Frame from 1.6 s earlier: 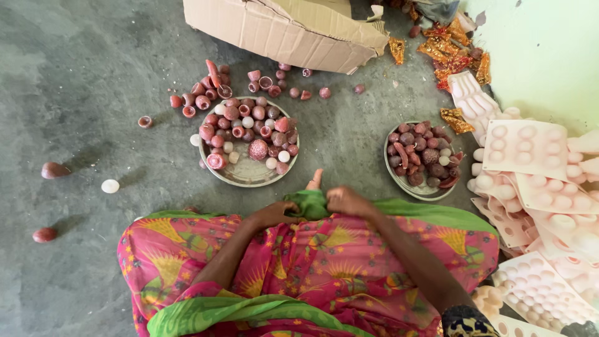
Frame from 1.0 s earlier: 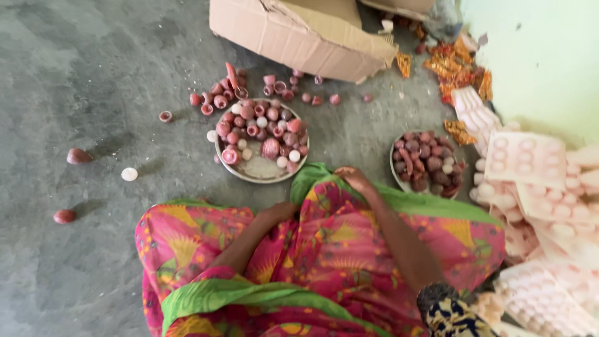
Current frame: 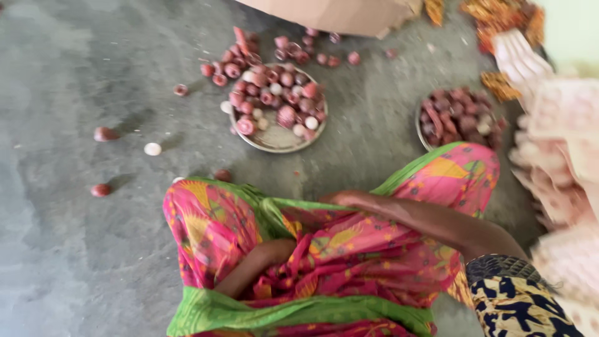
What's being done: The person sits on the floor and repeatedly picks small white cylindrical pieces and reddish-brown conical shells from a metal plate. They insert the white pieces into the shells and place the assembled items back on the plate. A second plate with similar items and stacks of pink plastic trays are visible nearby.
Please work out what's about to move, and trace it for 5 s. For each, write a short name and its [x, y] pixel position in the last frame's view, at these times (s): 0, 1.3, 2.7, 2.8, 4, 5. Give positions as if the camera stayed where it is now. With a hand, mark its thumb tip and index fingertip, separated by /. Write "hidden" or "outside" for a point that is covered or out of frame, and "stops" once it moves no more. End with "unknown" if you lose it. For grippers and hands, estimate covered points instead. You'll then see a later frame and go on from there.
round metal plate of pink and white pieces: [278, 109] [307, 155] [321, 122] stops
small reddish-brown shell: [222, 175] hidden [262, 156] [268, 143] hidden hidden
translucent white wax ball: hidden hidden [361, 127] [382, 117] hidden [347, 136]
left hand: [303, 259]/[302, 257] [228, 192]/[222, 183] [269, 138]/[270, 138] [281, 128]/[277, 124] [327, 133]/[326, 131] [278, 116]/[274, 107]
right hand: [322, 221]/[322, 220] [336, 188]/[336, 185] [364, 119]/[352, 105] [382, 115]/[373, 95] [341, 137]/[335, 114] [345, 142]/[339, 132]

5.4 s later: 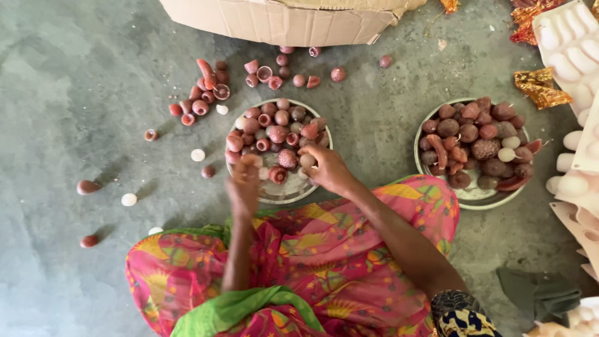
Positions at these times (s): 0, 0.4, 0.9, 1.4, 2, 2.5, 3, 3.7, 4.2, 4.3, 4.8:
small white wax ball: [197, 155] [197, 155] [197, 155] [197, 155] [197, 155] [197, 155] [197, 155] [203, 173] [206, 183] [199, 180] [157, 165]
small reddish-brown ball: [208, 172] [208, 172] [208, 172] [208, 172] [208, 172] [208, 172] [208, 172] hidden hidden hidden [156, 181]
small white wax piece: hidden hidden hidden hidden [241, 143] [221, 142] [258, 140] [255, 126] stops
left hand: [257, 165]/[255, 158] [284, 181]/[279, 167] [272, 142]/[268, 126] [280, 136]/[275, 113] [251, 145]/[240, 127] [217, 142]/[221, 132] [258, 143]/[258, 129] [206, 166]/[199, 149] [218, 180]/[213, 177] [197, 169]/[196, 172] [156, 161]/[162, 153]
right hand: [301, 171]/[297, 154] [301, 174]/[293, 160] [320, 156]/[320, 145] [320, 153]/[322, 138] [327, 151]/[325, 129] [345, 141]/[347, 124] [347, 138]/[349, 123] [347, 132]/[349, 116] [350, 129]/[354, 116] [353, 127]/[357, 116] [266, 120]/[267, 109]

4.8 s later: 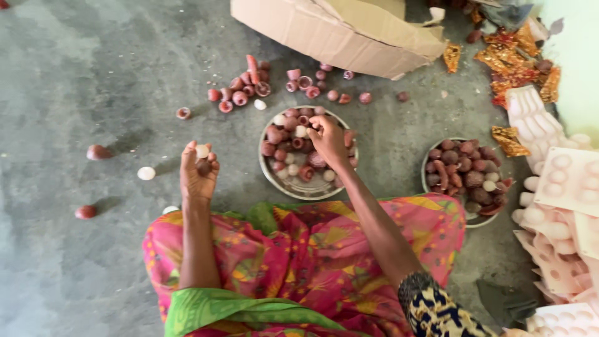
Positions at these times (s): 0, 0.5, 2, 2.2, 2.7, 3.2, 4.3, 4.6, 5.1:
small white wax piece: [300, 131] [301, 128] [320, 129] [308, 130] [305, 128] [315, 123] [303, 127] stops
left hand: [190, 149]/[193, 143] [187, 141]/[190, 136] [253, 144]/[262, 143] [254, 143]/[263, 143] [259, 144]/[266, 145] [256, 145]/[256, 142] [261, 145]/[266, 147] stops
right hand: [310, 130]/[312, 121] [302, 131]/[302, 121] [321, 132]/[322, 118] [308, 132]/[308, 121] [304, 134]/[311, 123] [314, 126]/[316, 114] [318, 146]/[315, 141] [314, 149]/[311, 141] [335, 117]/[333, 106]

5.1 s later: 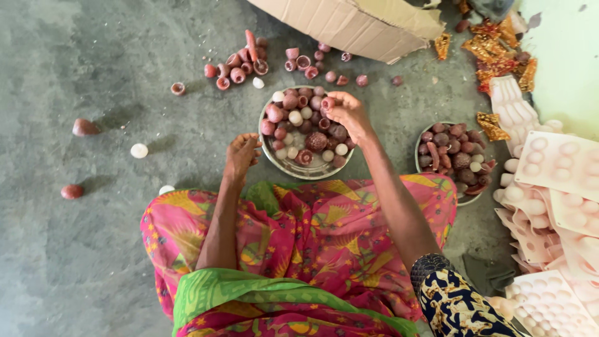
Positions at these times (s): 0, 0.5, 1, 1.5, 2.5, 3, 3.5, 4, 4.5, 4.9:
wide ridged red shell: [304, 157] [304, 157] [304, 157] [313, 157] [318, 94] [318, 94] [316, 98] stops
small white wax ball: [292, 153] [292, 153] [292, 153] [292, 153] [292, 153] [292, 153] [292, 153] [306, 151] [320, 150] [326, 122]
right hand: [329, 109]/[327, 97] [317, 111]/[308, 103] [314, 135]/[309, 127] [315, 165]/[313, 154] [320, 98]/[320, 90] [325, 98]/[319, 88] [322, 97]/[321, 91] [300, 163]/[296, 149] [318, 155]/[318, 144] [325, 125]/[331, 116]

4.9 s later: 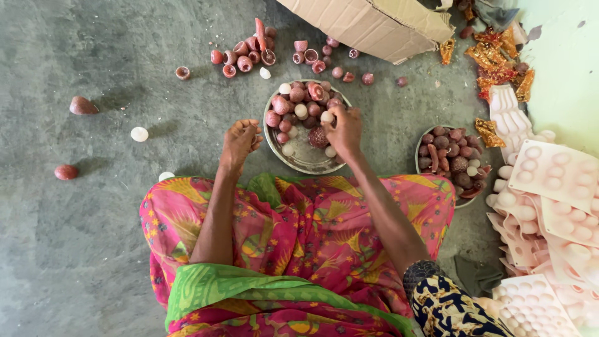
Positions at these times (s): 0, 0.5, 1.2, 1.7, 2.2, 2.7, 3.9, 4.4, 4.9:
small white wax piece: [288, 150] [288, 150] [288, 150] [305, 102] stops
hollow reddish-brown shell: hidden hidden hidden [284, 140] [283, 138] [303, 142] hidden hidden hidden
left hand: [254, 125]/[257, 124] [254, 125]/[257, 124] [251, 126]/[254, 125] [251, 124]/[255, 123] [247, 122]/[248, 121] [246, 135]/[247, 138] [257, 131]/[259, 130] [248, 132]/[251, 131] [251, 132]/[252, 130]
right hand: [325, 121]/[332, 113] [314, 126]/[322, 115] [295, 143]/[296, 129] [302, 103]/[306, 91] [285, 146]/[286, 131] [301, 165]/[301, 152] [304, 143]/[296, 131] [303, 153]/[298, 145] [332, 126]/[330, 110]

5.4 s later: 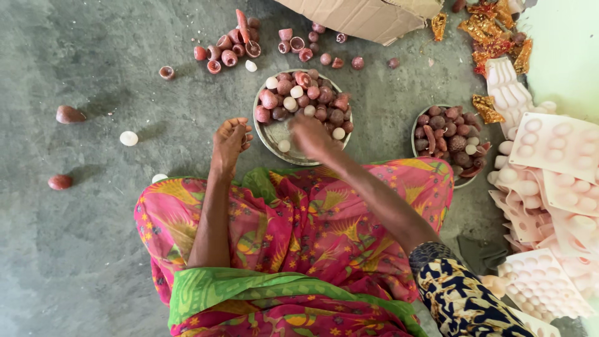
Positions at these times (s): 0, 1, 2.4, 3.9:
small white wax ball: [285, 146] [315, 103] hidden hidden
left hand: [242, 123]/[245, 122] [240, 127]/[242, 126] [250, 145]/[249, 139] [250, 149]/[245, 130]
right hand: [297, 136]/[290, 129] [313, 109]/[309, 92] [352, 131]/[353, 120] [336, 141]/[335, 132]

